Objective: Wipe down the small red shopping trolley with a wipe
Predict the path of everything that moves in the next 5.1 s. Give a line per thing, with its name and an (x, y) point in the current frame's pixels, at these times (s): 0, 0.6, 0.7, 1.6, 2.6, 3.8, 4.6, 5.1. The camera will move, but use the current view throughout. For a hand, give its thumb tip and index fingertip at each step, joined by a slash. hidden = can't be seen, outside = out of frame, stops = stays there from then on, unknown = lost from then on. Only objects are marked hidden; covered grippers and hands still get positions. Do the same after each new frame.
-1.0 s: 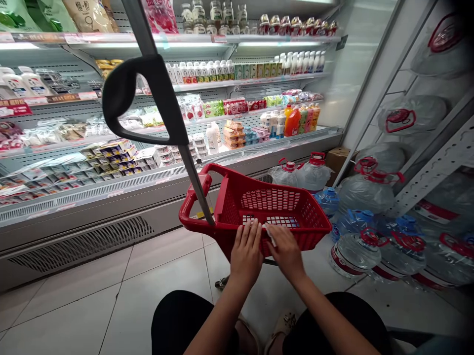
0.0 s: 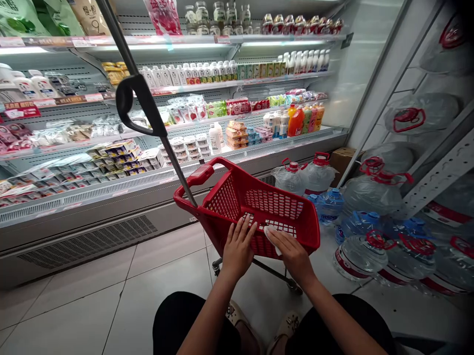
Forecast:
small red shopping trolley: (252, 209) (248, 205) (247, 204) (252, 212) (258, 212) (271, 214) (261, 218) (253, 219)
white wipe: (272, 235) (271, 243) (268, 244) (283, 253) (260, 244) (268, 238) (291, 229) (347, 204)
left hand: (249, 247)/(257, 223) (257, 243)/(260, 223) (255, 244)/(259, 225) (257, 250)/(254, 230) (241, 252)/(242, 234) (258, 251)/(257, 235) (269, 252)/(270, 231) (265, 253)/(267, 232)
right hand: (285, 247)/(268, 232) (288, 257)/(269, 239) (286, 260)/(267, 242) (303, 269)/(282, 254) (277, 252)/(259, 246) (285, 251)/(269, 239) (315, 240)/(292, 225) (368, 225)/(349, 202)

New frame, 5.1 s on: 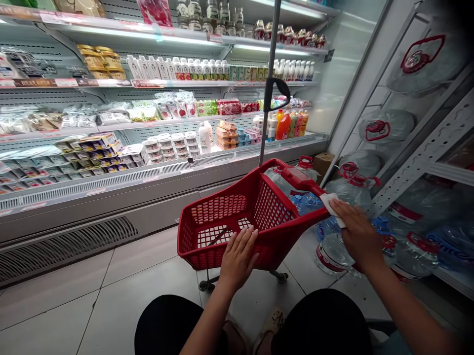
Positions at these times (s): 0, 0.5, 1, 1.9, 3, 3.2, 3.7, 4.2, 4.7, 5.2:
small red shopping trolley: (244, 219) (242, 218) (242, 218) (237, 205) (251, 205) (250, 206) (244, 208) (243, 213) (247, 215) (249, 217)
white wipe: (331, 204) (260, 229) (291, 204) (237, 232) (283, 232) (291, 230) (280, 249) (280, 238) (304, 233) (265, 230)
left hand: (255, 252)/(258, 231) (254, 253)/(254, 230) (236, 263)/(237, 243) (236, 261)/(228, 236) (239, 259)/(250, 236) (253, 271)/(264, 244) (248, 255)/(262, 236) (259, 256)/(268, 231) (227, 241)/(238, 220) (228, 240)/(237, 222)
right hand: (348, 223)/(333, 202) (275, 246)/(256, 229) (298, 221)/(285, 203) (246, 248)/(229, 234) (297, 253)/(283, 234) (298, 249)/(288, 230) (293, 266)/(278, 247) (284, 263)/(276, 241) (307, 248)/(303, 229) (275, 250)/(264, 231)

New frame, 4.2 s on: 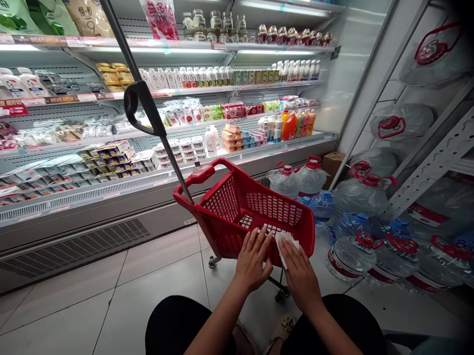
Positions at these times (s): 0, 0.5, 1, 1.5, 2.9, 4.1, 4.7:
small red shopping trolley: (248, 215) (252, 217) (253, 219) (260, 215) (255, 212) (246, 213) (248, 210)
white wipe: (285, 241) (311, 236) (270, 233) (227, 224) (258, 228) (302, 232) (269, 258)
left hand: (264, 259)/(273, 233) (232, 243)/(242, 223) (233, 242)/(241, 224) (246, 250)/(249, 225) (249, 247)/(251, 226) (243, 242)/(252, 222) (251, 242)/(248, 223)
right hand: (291, 266)/(282, 244) (314, 251)/(309, 231) (280, 253)/(269, 233) (231, 245)/(222, 226) (267, 243)/(256, 225) (307, 240)/(298, 225) (288, 280)/(267, 265)

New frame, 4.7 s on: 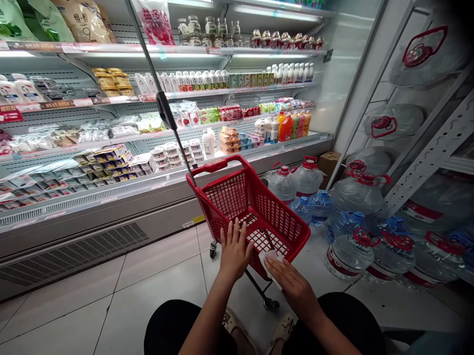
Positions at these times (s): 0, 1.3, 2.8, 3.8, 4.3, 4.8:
small red shopping trolley: (247, 212) (252, 211) (260, 217) (261, 216) (257, 217) (255, 219)
white wipe: (268, 259) (258, 266) (280, 222) (287, 215) (295, 214) (315, 222)
left hand: (250, 243)/(247, 224) (238, 266)/(247, 242) (236, 249)/(234, 230) (259, 242)/(263, 225) (256, 240)/(256, 222) (260, 246)/(261, 225)
right hand: (287, 281)/(266, 266) (265, 292)/(247, 281) (292, 239)/(273, 226) (300, 230)/(281, 218) (309, 228)/(289, 214) (341, 237)/(312, 222)

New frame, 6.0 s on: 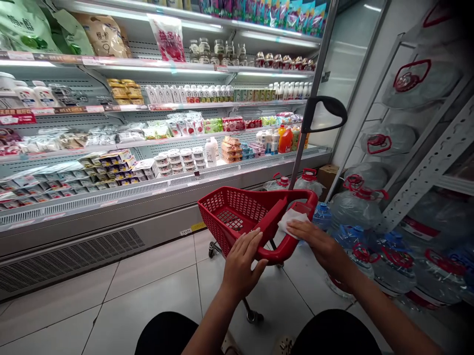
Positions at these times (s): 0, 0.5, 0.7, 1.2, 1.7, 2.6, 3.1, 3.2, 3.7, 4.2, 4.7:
small red shopping trolley: (252, 219) (245, 214) (243, 216) (235, 214) (233, 214) (233, 217) (231, 224) (231, 225) (249, 225) (258, 226) (259, 221)
white wipe: (291, 221) (270, 220) (283, 210) (277, 208) (267, 214) (259, 231) (290, 228) (280, 230) (271, 230) (276, 232) (298, 210)
left hand: (269, 260)/(265, 234) (268, 247)/(264, 224) (246, 244)/(259, 227) (248, 240)/(251, 220) (236, 240)/(248, 218) (258, 253)/(246, 225) (244, 253)/(238, 230) (250, 257)/(244, 232) (230, 255)/(235, 237) (218, 262)/(221, 246) (226, 258)/(227, 243)
right hand: (308, 239)/(287, 229) (280, 243)/(262, 228) (293, 225)/(277, 209) (286, 224)/(273, 207) (271, 237)/(262, 218) (267, 258)/(255, 238) (294, 253)/(278, 230) (285, 256)/(267, 236) (274, 248)/(258, 231) (284, 245)/(267, 230) (296, 222)/(283, 210)

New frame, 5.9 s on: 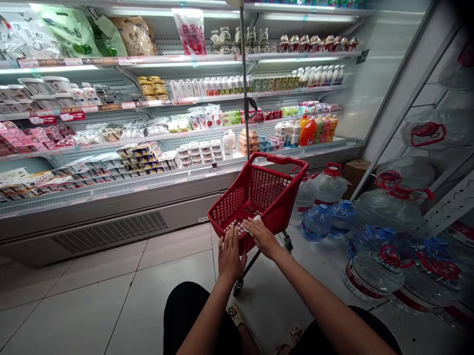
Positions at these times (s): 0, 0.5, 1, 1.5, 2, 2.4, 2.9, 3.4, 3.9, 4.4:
small red shopping trolley: (256, 202) (252, 207) (253, 203) (256, 205) (259, 205) (263, 202) (266, 204) (266, 208) (265, 211) (270, 211)
white wipe: (254, 221) (271, 231) (266, 237) (300, 227) (290, 239) (299, 236) (321, 231) (276, 220) (312, 225) (242, 213)
left hand: (240, 251)/(237, 228) (244, 256)/(254, 233) (255, 259)/(259, 231) (254, 249)/(264, 228) (259, 246)/(271, 227) (267, 238)/(277, 218) (265, 231)/(276, 213) (262, 235)/(273, 214) (250, 231)/(257, 212) (265, 231)/(269, 206)
right hand: (253, 233)/(240, 224) (277, 248)/(264, 235) (266, 255)/(258, 238) (305, 241)/(296, 224) (300, 256)/(285, 239) (301, 257)/(295, 237) (323, 247)/(318, 229) (278, 232)/(270, 215) (311, 233)/(305, 217) (248, 232)/(242, 216)

